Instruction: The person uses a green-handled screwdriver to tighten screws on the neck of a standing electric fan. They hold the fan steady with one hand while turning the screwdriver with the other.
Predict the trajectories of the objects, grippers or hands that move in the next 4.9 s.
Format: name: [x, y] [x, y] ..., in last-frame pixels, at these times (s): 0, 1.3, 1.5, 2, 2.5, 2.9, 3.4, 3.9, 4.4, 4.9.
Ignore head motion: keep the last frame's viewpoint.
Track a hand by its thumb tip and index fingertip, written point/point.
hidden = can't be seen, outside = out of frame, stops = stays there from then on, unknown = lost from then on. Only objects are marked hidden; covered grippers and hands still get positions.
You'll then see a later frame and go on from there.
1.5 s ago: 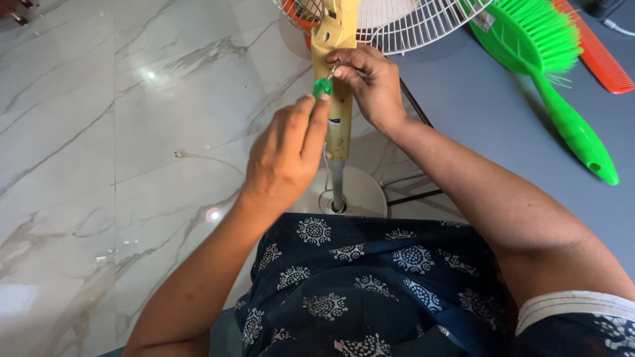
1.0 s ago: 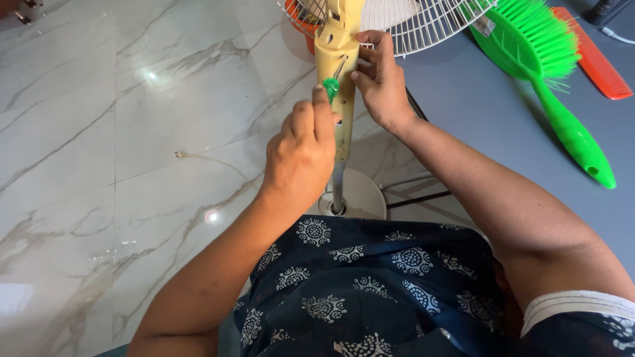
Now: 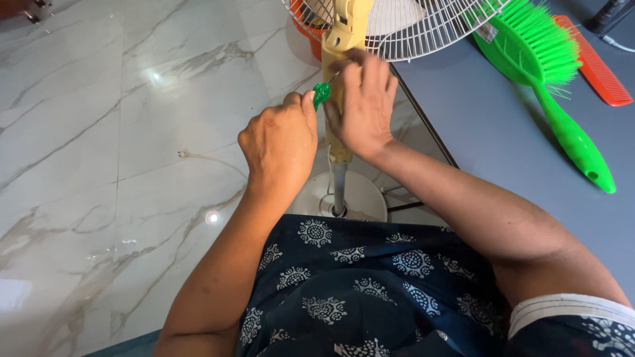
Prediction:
left hand: [310, 95]/[298, 117] [322, 132]/[312, 102] [326, 129]/[301, 100] [325, 126]/[301, 94] [320, 136]/[308, 108] [321, 125]/[297, 101] [323, 124]/[297, 102] [296, 129]/[309, 99] [322, 121]/[295, 93] [317, 84]/[285, 110]
right hand: [332, 102]/[339, 68] [327, 105]/[318, 72] [329, 103]/[318, 72] [324, 109]/[325, 90] [326, 109]/[313, 78] [322, 109]/[310, 81] [323, 108]/[311, 79] [325, 101]/[318, 79] [376, 61]/[368, 58] [361, 73]/[371, 51]

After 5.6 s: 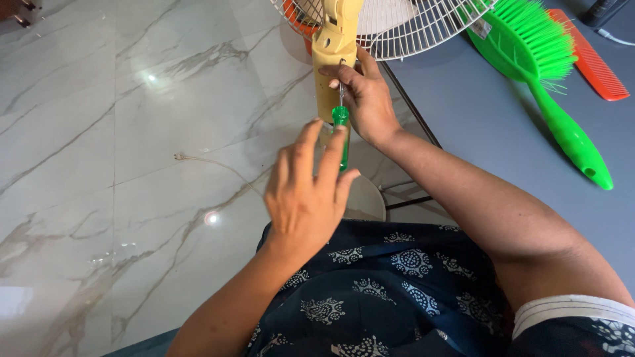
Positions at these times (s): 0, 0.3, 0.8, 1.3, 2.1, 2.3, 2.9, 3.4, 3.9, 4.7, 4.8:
green-handled screwdriver: [340, 115] [329, 118] [294, 131] [296, 101] [309, 101] [313, 98] [312, 100] [318, 100] [321, 108] [324, 102] [323, 103]
left hand: [354, 171]/[335, 133] [338, 160]/[328, 132] [298, 132]/[287, 103] [289, 123]/[277, 109] [313, 128]/[307, 112] [317, 129]/[310, 108] [316, 131]/[311, 110] [316, 137]/[318, 112] [318, 120]/[322, 112] [309, 106]/[325, 94] [306, 100]/[319, 96]
right hand: [339, 86]/[323, 70] [329, 85]/[322, 69] [344, 79]/[360, 46] [346, 77]/[347, 67] [340, 60]/[342, 58] [340, 60]/[341, 58] [342, 61]/[345, 58] [343, 65]/[346, 58] [339, 72]/[345, 64] [328, 109]/[319, 87] [329, 111]/[320, 83]

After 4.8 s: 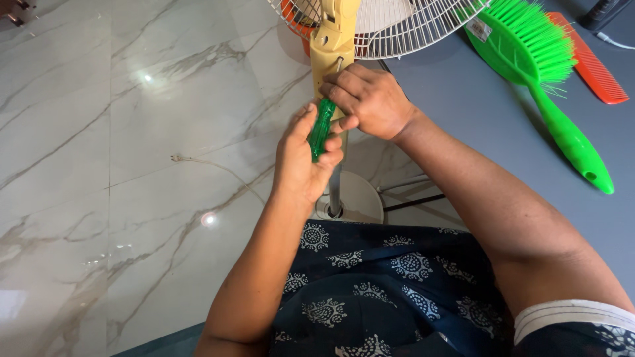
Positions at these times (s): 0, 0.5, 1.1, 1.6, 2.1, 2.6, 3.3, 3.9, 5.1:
green-handled screwdriver: [327, 107] [323, 102] [319, 108] [317, 111] [323, 112] [318, 109] [316, 101] [314, 103] [316, 107]
left hand: [311, 105]/[323, 100] [326, 134]/[320, 116] [327, 132]/[308, 110] [316, 141]/[317, 116] [339, 137]/[309, 110] [328, 144]/[304, 123] [318, 133]/[294, 109] [304, 131]/[306, 108] [326, 139]/[293, 110]
right hand: [333, 116]/[325, 87] [331, 98]/[319, 81] [318, 117]/[303, 85] [317, 117]/[311, 96] [319, 119]/[313, 98] [312, 116]/[304, 75] [317, 107]/[309, 75] [317, 106]/[306, 70] [314, 119]/[307, 90]

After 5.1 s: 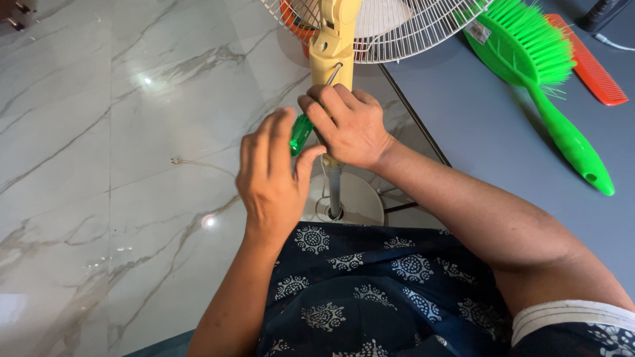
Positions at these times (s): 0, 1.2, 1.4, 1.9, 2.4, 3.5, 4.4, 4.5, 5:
left hand: [321, 146]/[287, 118] [309, 146]/[304, 121] [315, 140]/[292, 119] [297, 143]/[300, 121] [321, 148]/[298, 122] [308, 144]/[299, 127] [300, 144]/[300, 119] [305, 138]/[290, 113] [306, 138]/[290, 114]
right hand: [310, 125]/[302, 97] [317, 117]/[305, 91] [316, 116]/[305, 84] [318, 122]/[307, 93] [313, 125]/[302, 97] [316, 123]/[308, 92] [318, 124]/[303, 93] [321, 124]/[302, 89] [322, 118]/[303, 79]

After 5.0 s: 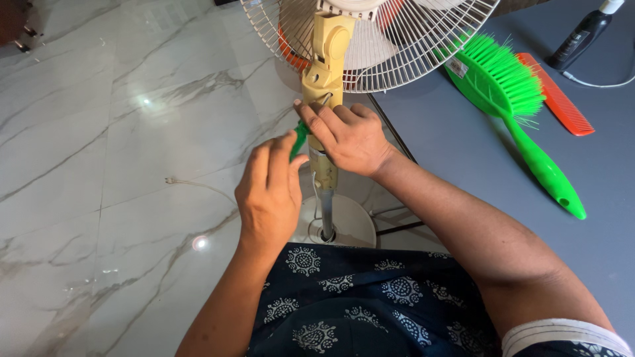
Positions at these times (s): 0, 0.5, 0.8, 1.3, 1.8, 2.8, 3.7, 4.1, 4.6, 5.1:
green-handled screwdriver: [304, 129] [305, 130] [312, 133] [308, 132] [303, 133] [304, 136] [304, 138] [307, 141] [309, 141] [311, 145]
left hand: [304, 154]/[290, 132] [294, 165]/[304, 137] [323, 159]/[296, 133] [314, 158]/[291, 136] [295, 150]/[287, 141] [305, 163]/[309, 139] [306, 157]/[289, 137] [288, 142]/[317, 148] [317, 158]/[302, 135] [319, 159]/[306, 138]
right hand: [319, 135]/[303, 99] [313, 136]/[307, 108] [310, 142]/[304, 105] [311, 137]/[304, 107] [307, 138]/[302, 111] [305, 145]/[296, 119] [311, 145]/[302, 121] [307, 149]/[316, 134] [310, 151]/[298, 119] [311, 152]/[305, 126]

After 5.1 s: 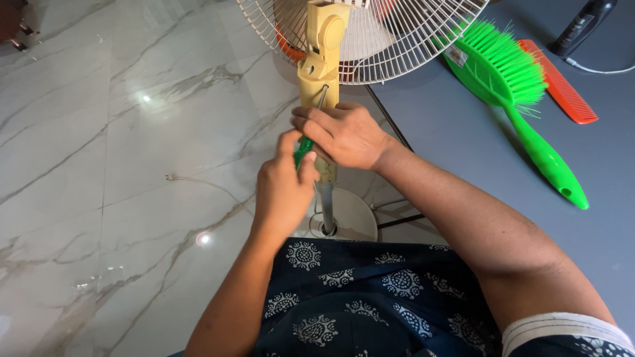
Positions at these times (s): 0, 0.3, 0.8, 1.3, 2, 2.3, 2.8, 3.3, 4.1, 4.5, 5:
green-handled screwdriver: [308, 140] [304, 138] [305, 138] [307, 140] [312, 142] [315, 148] [306, 145] [304, 141] [304, 143] [289, 135] [236, 138]
left hand: [316, 153]/[302, 133] [300, 146]/[290, 132] [310, 162]/[312, 151] [286, 147]/[308, 158] [292, 143]/[303, 147] [324, 162]/[309, 153] [307, 157]/[298, 142] [279, 144]/[289, 150] [303, 146]/[302, 145] [280, 153]/[280, 143] [261, 143]/[258, 145]
right hand: [308, 146]/[300, 121] [306, 145]/[297, 115] [312, 152]/[296, 129] [317, 137]/[300, 117] [311, 137]/[308, 120] [317, 151]/[303, 129] [310, 149]/[294, 125] [318, 138]/[313, 132] [316, 137]/[311, 132] [314, 114]/[339, 84] [319, 118]/[336, 88]

